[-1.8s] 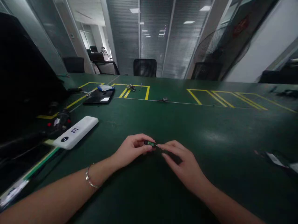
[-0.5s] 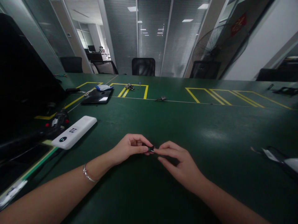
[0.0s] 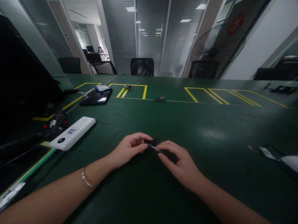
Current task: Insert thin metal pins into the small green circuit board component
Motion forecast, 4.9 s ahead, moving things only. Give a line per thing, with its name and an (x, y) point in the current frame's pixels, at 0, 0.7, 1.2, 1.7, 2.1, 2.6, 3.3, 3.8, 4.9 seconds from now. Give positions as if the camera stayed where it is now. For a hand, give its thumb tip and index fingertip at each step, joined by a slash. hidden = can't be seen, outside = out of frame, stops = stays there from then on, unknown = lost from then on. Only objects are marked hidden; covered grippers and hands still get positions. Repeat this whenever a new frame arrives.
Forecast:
small green circuit board: (149, 145) (149, 146) (146, 143) (146, 144) (147, 145) (150, 146) (154, 154) (158, 153) (157, 151)
small black plastic casing: (151, 143) (150, 143) (148, 144) (148, 145) (149, 145) (151, 144) (147, 155) (150, 155) (153, 152)
left hand: (149, 146)/(153, 139) (150, 151)/(156, 138) (150, 147)/(150, 143) (150, 149)/(150, 143) (151, 148)/(150, 144) (148, 144)/(152, 147) (157, 171)/(150, 153) (154, 165)/(160, 155) (156, 163)/(157, 148)

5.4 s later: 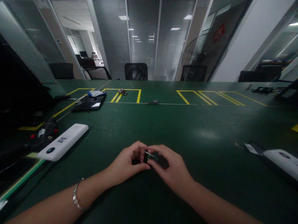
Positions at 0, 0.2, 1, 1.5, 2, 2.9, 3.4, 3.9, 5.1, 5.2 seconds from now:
small green circuit board: (149, 157) (147, 155) (147, 156) (147, 160) (146, 156) (143, 150) (143, 151) (141, 151) (137, 146) (137, 147)
small black plastic casing: (146, 157) (146, 153) (146, 155) (145, 158) (147, 154) (145, 149) (143, 152) (141, 152) (139, 146) (138, 145)
left hand: (150, 168)/(150, 154) (149, 159)/(151, 152) (146, 162)/(150, 153) (148, 164)/(153, 157) (148, 158)/(151, 153) (142, 152)/(148, 147) (143, 151)/(147, 148) (144, 154)/(147, 148) (141, 149)/(142, 144) (140, 150)/(140, 142)
right hand: (152, 161)/(148, 150) (151, 161)/(148, 150) (152, 159)/(150, 155) (152, 162)/(151, 160) (151, 160)/(151, 159) (156, 151)/(151, 158) (154, 156)/(149, 158) stops

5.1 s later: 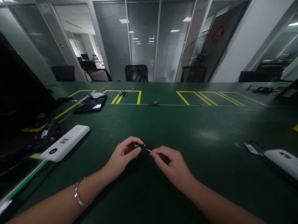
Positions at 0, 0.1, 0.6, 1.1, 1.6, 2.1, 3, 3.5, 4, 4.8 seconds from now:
small green circuit board: (138, 146) (137, 148) (142, 150) (142, 151) (143, 151) (143, 152) (148, 159) (150, 163) (151, 163) (150, 159)
small black plastic casing: (139, 146) (138, 145) (143, 149) (143, 150) (143, 150) (143, 151) (143, 156) (143, 158) (142, 159) (146, 158)
left hand: (141, 149)/(143, 144) (141, 150)/(140, 142) (143, 154)/(149, 146) (142, 154)/(149, 147) (142, 153)/(149, 149) (144, 154)/(150, 150) (146, 161)/(149, 166) (146, 157)/(149, 158) (147, 167)/(150, 156) (152, 170)/(153, 155)
right hand: (154, 155)/(150, 158) (154, 155)/(150, 159) (154, 156)/(150, 158) (154, 156)/(150, 159) (154, 157)/(149, 159) (154, 157)/(150, 159) (156, 151)/(152, 154) (156, 164)/(151, 156) (153, 171)/(151, 160) (152, 164)/(153, 158)

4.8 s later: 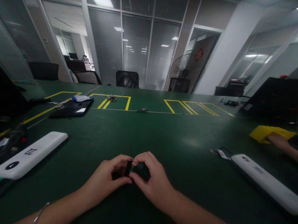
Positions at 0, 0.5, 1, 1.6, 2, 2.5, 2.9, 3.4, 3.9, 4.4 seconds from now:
small green circuit board: (132, 169) (131, 167) (126, 161) (124, 159) (125, 159) (123, 161) (124, 163) (124, 163) (120, 159) (119, 154)
small black plastic casing: (128, 169) (130, 167) (128, 159) (126, 158) (127, 160) (125, 162) (125, 164) (126, 164) (122, 157) (121, 153)
left hand: (132, 181)/(135, 165) (133, 173)/(138, 163) (127, 164)/(132, 155) (125, 159)/(132, 153) (125, 158)/(131, 155) (127, 167)/(132, 158) (128, 168)/(133, 160) (128, 168)/(133, 160) (125, 161)/(123, 152) (124, 157)/(121, 149)
right hand: (134, 175)/(134, 168) (131, 176)/(134, 170) (138, 166)/(135, 164) (137, 163)/(132, 166) (136, 165)/(129, 158) (136, 166)/(129, 163) (136, 167)/(130, 168) (135, 168)/(129, 169) (136, 164)/(132, 166) (136, 165)/(131, 167)

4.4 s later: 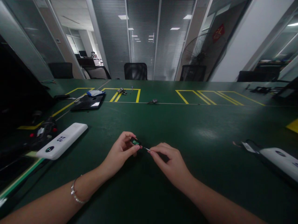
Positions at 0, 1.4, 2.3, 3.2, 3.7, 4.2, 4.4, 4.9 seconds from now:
small green circuit board: (135, 142) (141, 151) (142, 150) (142, 166) (148, 160) (149, 156) (152, 149) (148, 154)
small black plastic casing: (136, 142) (143, 152) (144, 152) (141, 154) (140, 156) (142, 154) (142, 148) (145, 154)
small screwdriver with dark green handle: (153, 152) (153, 154) (153, 154) (155, 149) (154, 151) (153, 152) (160, 151) (155, 159)
left hand: (139, 146)/(136, 137) (141, 152)/(149, 148) (143, 153)/(150, 150) (145, 160)/(149, 162) (143, 155)/(144, 156) (143, 161)/(147, 151) (143, 157)/(146, 142) (148, 165)/(150, 150)
right hand: (152, 153)/(147, 154) (151, 154)/(147, 157) (152, 154)/(147, 157) (154, 150)/(150, 152) (153, 160)/(149, 153) (152, 163)/(149, 156) (154, 154)/(154, 149) (151, 160)/(150, 157)

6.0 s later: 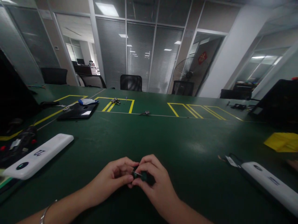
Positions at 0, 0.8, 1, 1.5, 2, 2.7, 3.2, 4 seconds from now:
small green circuit board: (135, 174) (133, 174) (128, 164) (129, 164) (128, 164) (128, 167) (125, 163) (129, 167)
small black plastic casing: (134, 172) (133, 172) (129, 163) (131, 165) (130, 165) (130, 168) (127, 162) (132, 165)
small screwdriver with dark green handle: (142, 176) (142, 174) (143, 171) (141, 166) (141, 166) (139, 169) stops
left hand: (136, 178)/(141, 168) (133, 179)/(139, 169) (129, 168)/(134, 160) (129, 164)/(133, 161) (130, 169)/(136, 161) (131, 171)/(137, 167) (128, 166)/(131, 157) (129, 171)/(137, 160)
right hand: (135, 180)/(136, 177) (136, 180)/(138, 172) (136, 175)/(139, 170) (141, 169)/(136, 166) (140, 171)/(135, 166) (139, 173)/(132, 170) (140, 169)/(134, 167) (138, 171)/(132, 168)

